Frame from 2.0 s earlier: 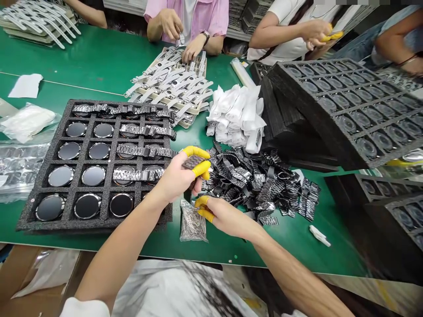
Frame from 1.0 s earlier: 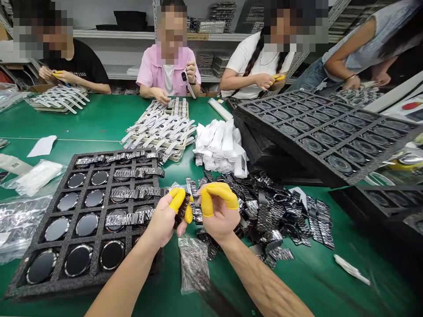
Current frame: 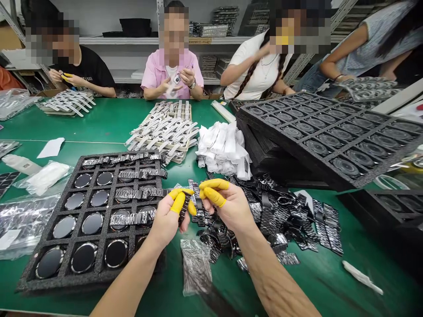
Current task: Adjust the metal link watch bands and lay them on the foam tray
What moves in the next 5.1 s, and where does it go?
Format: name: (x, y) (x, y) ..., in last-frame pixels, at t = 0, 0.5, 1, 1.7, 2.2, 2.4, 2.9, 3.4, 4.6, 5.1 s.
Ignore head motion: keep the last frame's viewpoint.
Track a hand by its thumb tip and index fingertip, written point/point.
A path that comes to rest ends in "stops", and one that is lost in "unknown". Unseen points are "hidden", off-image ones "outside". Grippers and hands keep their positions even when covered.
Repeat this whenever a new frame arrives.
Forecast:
black metal link watch band: (185, 204) (189, 201) (184, 219) (212, 207) (195, 223) (194, 219) (186, 212) (187, 213) (154, 214) (173, 202)
round black watch case: (141, 245) (141, 245) (145, 244) (150, 244) (160, 202) (178, 199) (176, 205) (177, 205) (120, 194) (162, 199)
left hand: (187, 193)/(189, 197) (193, 195)/(187, 199) (182, 188)/(204, 211) (144, 248)/(146, 240) (167, 203)/(156, 197) (181, 198)/(178, 193) (165, 210)/(187, 194) (164, 209)/(187, 192) (137, 188)/(128, 188) (178, 197)/(171, 194)
right hand: (204, 190)/(200, 187) (198, 194)/(196, 188) (197, 217)/(191, 209) (219, 192)/(209, 198) (192, 207)/(183, 216) (188, 206)/(180, 216) (180, 211)/(179, 221) (181, 206)/(179, 218) (169, 227)/(173, 230) (197, 207)/(195, 207)

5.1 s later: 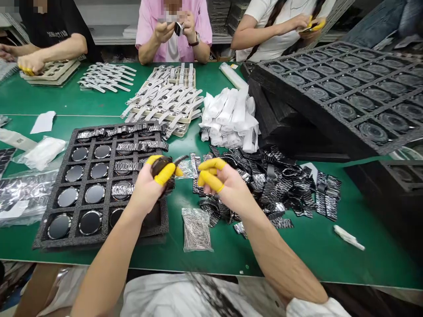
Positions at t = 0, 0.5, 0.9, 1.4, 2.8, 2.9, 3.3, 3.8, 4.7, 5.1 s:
black metal link watch band: (173, 172) (158, 184) (159, 184) (163, 182) (181, 198) (182, 197) (185, 193) (180, 193) (186, 182) (185, 185)
round black watch case: (161, 166) (154, 169) (154, 168) (162, 172) (177, 190) (178, 189) (177, 187) (160, 170) (171, 171) (173, 175)
left hand: (178, 166)/(171, 164) (171, 166)/(165, 159) (172, 167)/(167, 158) (183, 176)/(178, 161) (199, 201)/(199, 186) (199, 199)/(200, 185) (197, 195)/(197, 181) (175, 173)/(178, 166) (173, 182)/(189, 165) (181, 186)/(191, 172)

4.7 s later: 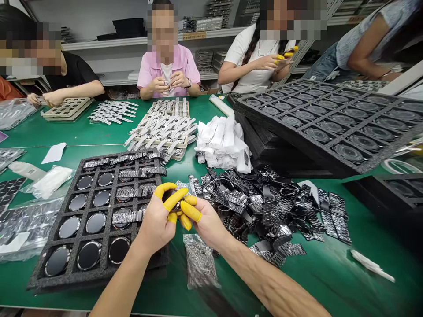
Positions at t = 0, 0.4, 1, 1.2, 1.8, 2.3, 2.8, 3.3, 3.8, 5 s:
black metal link watch band: (181, 210) (180, 212) (178, 205) (161, 212) (151, 241) (171, 237) stops
round black watch case: (170, 197) (171, 201) (162, 208) (155, 218) (147, 245) hidden hidden hidden hidden hidden
black metal link watch band: (194, 195) (194, 195) (194, 195) (194, 195) (194, 195) (194, 195) (197, 196) (199, 197) (192, 207) (177, 213)
left hand: (172, 208)/(186, 191) (179, 211)/(188, 198) (160, 202)/(159, 182) (154, 226)/(154, 196) (138, 266)/(146, 241) (165, 244)/(176, 221) (201, 209)/(213, 191) (189, 197)/(191, 181) (212, 215)/(211, 187) (183, 218)/(199, 217)
right hand: (180, 204)/(182, 214) (180, 206)/(181, 214) (181, 213)/(184, 210) (174, 215)/(168, 206) (174, 250)/(164, 237) (197, 196)/(200, 190) (194, 192)/(196, 186) (201, 191)/(200, 191) (204, 201)/(207, 200) unknown

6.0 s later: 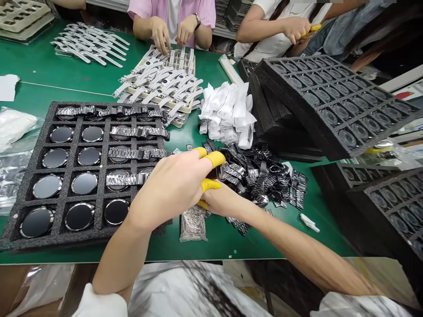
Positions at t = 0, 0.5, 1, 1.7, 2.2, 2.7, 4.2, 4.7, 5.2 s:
black metal link watch band: (215, 171) (215, 172) (214, 171) (202, 144) (205, 152) (233, 161) (225, 159) (223, 157) (225, 169)
left hand: (204, 177)/(214, 165) (197, 176)/(205, 173) (195, 176)/(209, 167) (225, 153)/(206, 136) (211, 162)/(203, 147) (235, 173)/(225, 164) (239, 154)/(222, 155) (233, 145)/(215, 150) (235, 145)/(241, 165)

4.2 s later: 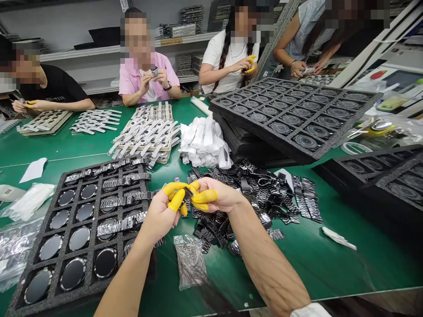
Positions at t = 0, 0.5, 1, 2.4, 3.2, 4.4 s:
black metal link watch band: (185, 195) (181, 195) (177, 207) (178, 204) (175, 202) (184, 199)
round black watch case: (105, 263) (105, 263) (105, 263) (167, 190) (163, 188) (171, 194)
left hand: (188, 191)/(188, 190) (181, 185)/(180, 187) (173, 189)/(191, 201) (156, 201)/(175, 181) (169, 198)/(177, 182) (181, 200)/(172, 190)
right hand: (194, 201)/(199, 200) (184, 185)/(188, 192) (187, 199)/(182, 194) (164, 200)/(169, 210) (169, 189)/(174, 202) (178, 180)/(181, 180)

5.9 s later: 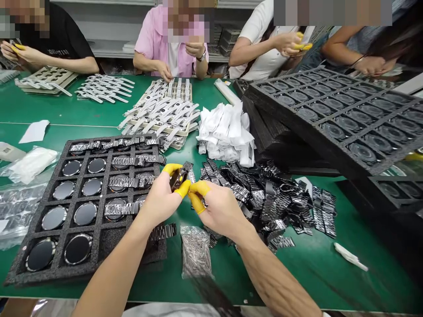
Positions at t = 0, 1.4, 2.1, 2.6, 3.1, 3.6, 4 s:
black metal link watch band: (182, 180) (183, 196) (179, 206) (176, 197) (192, 191) (194, 192) (195, 195)
round black watch case: (176, 179) (180, 184) (180, 184) (169, 173) (181, 179) stops
left hand: (188, 181)/(186, 170) (198, 192)/(192, 178) (203, 196)/(189, 188) (186, 175)/(183, 168) (174, 189)/(197, 174) (181, 189)/(199, 171) (192, 192)/(203, 176)
right hand: (194, 193)/(189, 198) (198, 177)/(191, 169) (200, 180)/(190, 177) (224, 171)/(210, 175) (186, 195)/(188, 207) (198, 183)/(192, 193) (197, 183)/(194, 196)

